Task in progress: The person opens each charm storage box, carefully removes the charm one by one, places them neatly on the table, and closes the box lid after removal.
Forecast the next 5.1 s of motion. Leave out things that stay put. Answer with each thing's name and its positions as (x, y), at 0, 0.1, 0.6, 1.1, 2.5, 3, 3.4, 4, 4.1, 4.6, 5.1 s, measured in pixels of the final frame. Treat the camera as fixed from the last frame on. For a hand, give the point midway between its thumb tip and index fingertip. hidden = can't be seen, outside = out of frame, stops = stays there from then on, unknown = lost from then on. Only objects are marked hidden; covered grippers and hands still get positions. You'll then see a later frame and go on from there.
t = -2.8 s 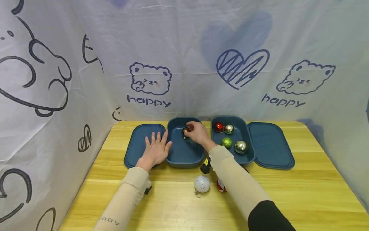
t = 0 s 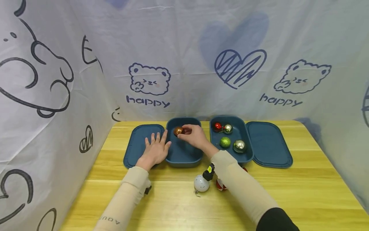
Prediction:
shiny copper ball ornament: (179, 132) (180, 132) (186, 138) (190, 151) (176, 178) (176, 181) (177, 183) (178, 182) (178, 182) (187, 177) (187, 177)
right hand: (179, 130) (180, 131) (186, 137) (190, 149) (176, 174) (176, 176) (176, 178) (177, 177) (177, 176) (188, 162) (214, 141)

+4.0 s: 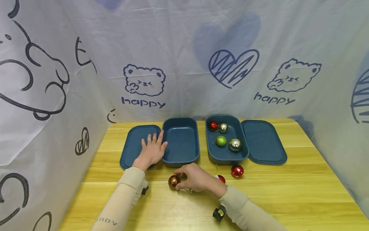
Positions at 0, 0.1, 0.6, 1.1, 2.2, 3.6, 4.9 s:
shiny copper ball ornament: (175, 182) (175, 181) (183, 175) stops
right hand: (174, 177) (174, 176) (185, 162) (210, 141) (218, 137) (212, 138) (212, 138)

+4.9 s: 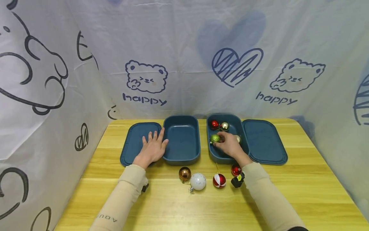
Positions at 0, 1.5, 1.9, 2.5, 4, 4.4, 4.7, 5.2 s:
green glitter ball ornament: (215, 139) (217, 141) (216, 144) (212, 153) (190, 193) (182, 201) (179, 204) (181, 206)
right hand: (213, 137) (214, 140) (213, 142) (210, 151) (189, 190) (182, 197) (179, 200) (180, 201)

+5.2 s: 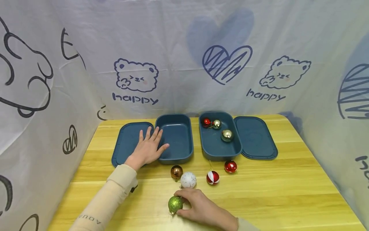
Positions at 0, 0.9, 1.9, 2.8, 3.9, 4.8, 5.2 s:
large gold ball ornament: (227, 135) (227, 135) (227, 135) (227, 135) (222, 134) (218, 134) (218, 133)
right hand: (174, 200) (177, 199) (201, 171) (222, 134) (219, 131) (216, 133) (215, 132)

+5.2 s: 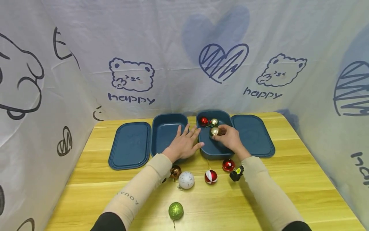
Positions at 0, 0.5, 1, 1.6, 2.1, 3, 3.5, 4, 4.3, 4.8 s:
large gold ball ornament: (215, 132) (216, 131) (217, 139) (212, 154) (204, 174) (197, 197) (197, 199) (198, 202) (199, 201) (200, 199)
right hand: (213, 131) (215, 130) (215, 138) (211, 152) (204, 171) (195, 192) stops

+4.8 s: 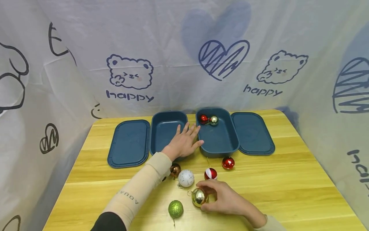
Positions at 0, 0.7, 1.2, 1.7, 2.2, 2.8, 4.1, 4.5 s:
large gold ball ornament: (199, 197) (200, 187) stops
small gold ball ornament: (214, 121) (214, 121) (214, 121) (214, 121) (214, 120) (213, 120) (217, 121) (222, 131)
right hand: (196, 192) (204, 168) (216, 133) (215, 119) (214, 119) (212, 119) (215, 122) (221, 130)

